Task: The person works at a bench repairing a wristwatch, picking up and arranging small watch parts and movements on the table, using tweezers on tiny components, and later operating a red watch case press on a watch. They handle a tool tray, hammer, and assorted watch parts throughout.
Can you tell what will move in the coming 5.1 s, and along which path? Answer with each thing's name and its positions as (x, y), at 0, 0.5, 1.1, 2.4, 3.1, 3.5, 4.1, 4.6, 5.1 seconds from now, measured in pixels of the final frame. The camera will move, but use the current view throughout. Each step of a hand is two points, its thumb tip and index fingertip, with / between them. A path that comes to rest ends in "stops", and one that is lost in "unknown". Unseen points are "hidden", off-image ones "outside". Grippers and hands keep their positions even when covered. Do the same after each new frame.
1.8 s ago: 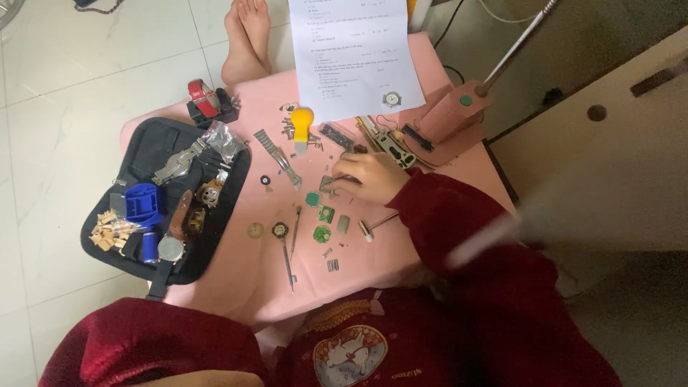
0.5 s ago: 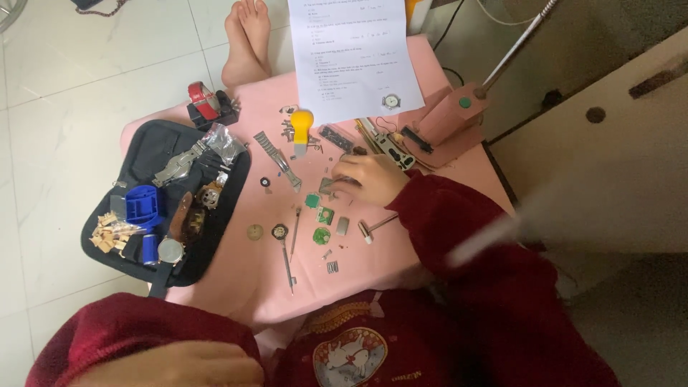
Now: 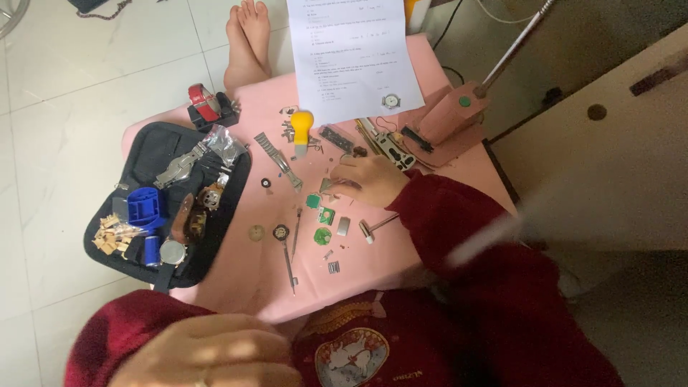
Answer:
left hand: outside outside (354, 235)/(367, 169) (333, 194)/(323, 157) (332, 193)/(321, 179) (335, 197)/(325, 183) (333, 197)/(323, 182) (333, 197)/(322, 182) (328, 194)/(323, 183)
right hand: (332, 190)/(335, 181) (329, 194)/(335, 181) (350, 188)/(345, 178) (315, 186)/(318, 182) (317, 187)/(319, 186) (315, 191)/(318, 188) stops

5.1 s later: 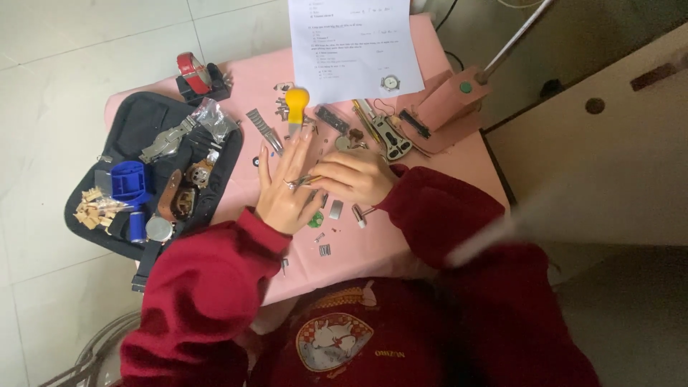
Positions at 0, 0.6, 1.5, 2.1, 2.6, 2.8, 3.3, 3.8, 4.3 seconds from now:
left hand: (325, 181)/(319, 169) (323, 183)/(321, 172) (323, 185)/(320, 174) (320, 184)/(320, 174) (318, 185)/(318, 179) (317, 186)/(316, 180) (320, 191)/(314, 191) (319, 186)/(317, 181) (326, 193)/(324, 191)

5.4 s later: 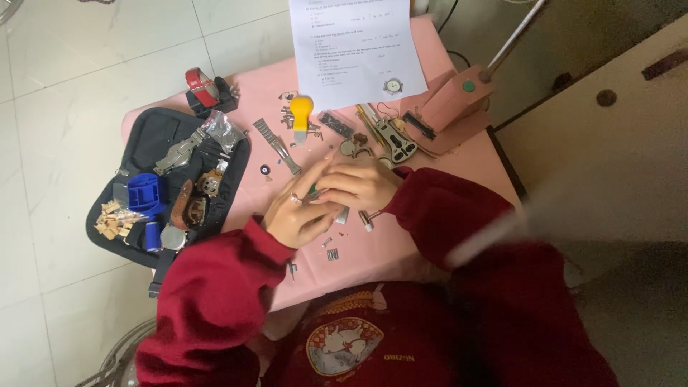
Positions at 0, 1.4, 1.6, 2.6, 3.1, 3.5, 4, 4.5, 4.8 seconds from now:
left hand: (339, 208)/(342, 204) (337, 196)/(336, 195) (340, 203)/(337, 202) (318, 248)/(336, 230) (314, 246)/(338, 229) (318, 244)/(339, 231) (332, 224)/(344, 210) (335, 220)/(345, 199) (332, 223)/(345, 193)

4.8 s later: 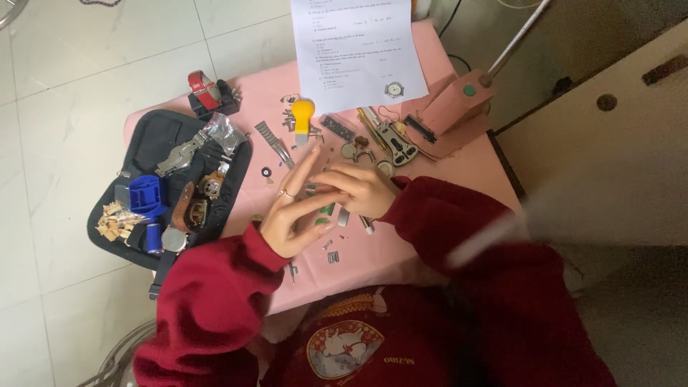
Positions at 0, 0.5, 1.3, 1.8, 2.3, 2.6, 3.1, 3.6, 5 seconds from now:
left hand: (335, 224)/(347, 195) (325, 230)/(345, 189) (323, 277)/(353, 219) (308, 276)/(348, 212) (313, 252)/(343, 195) (316, 254)/(346, 201) (305, 250)/(335, 179) (294, 227)/(308, 147) (326, 229)/(312, 159)
right hand: (324, 187)/(312, 179) (326, 202)/(310, 195) (323, 210)/(310, 201) (322, 210)/(312, 208) (326, 189)/(316, 180) (327, 210)/(317, 215) (321, 210)/(315, 212) (321, 197)/(311, 199) (315, 202)/(313, 200)

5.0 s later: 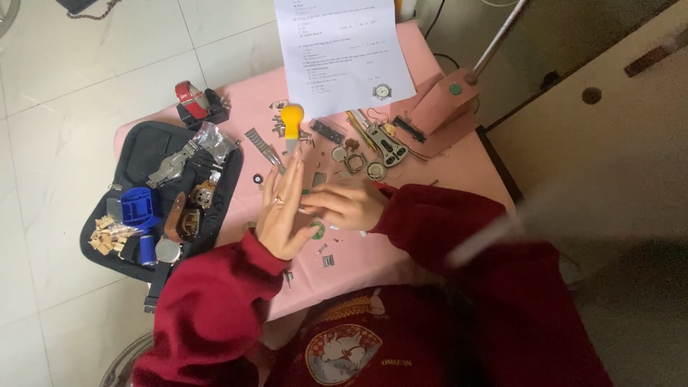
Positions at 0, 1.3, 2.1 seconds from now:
left hand: (319, 232)/(302, 162) (324, 210)/(318, 166) (320, 207)/(318, 168)
right hand: (308, 205)/(306, 203) (315, 204)/(307, 199) (312, 198)/(297, 191)

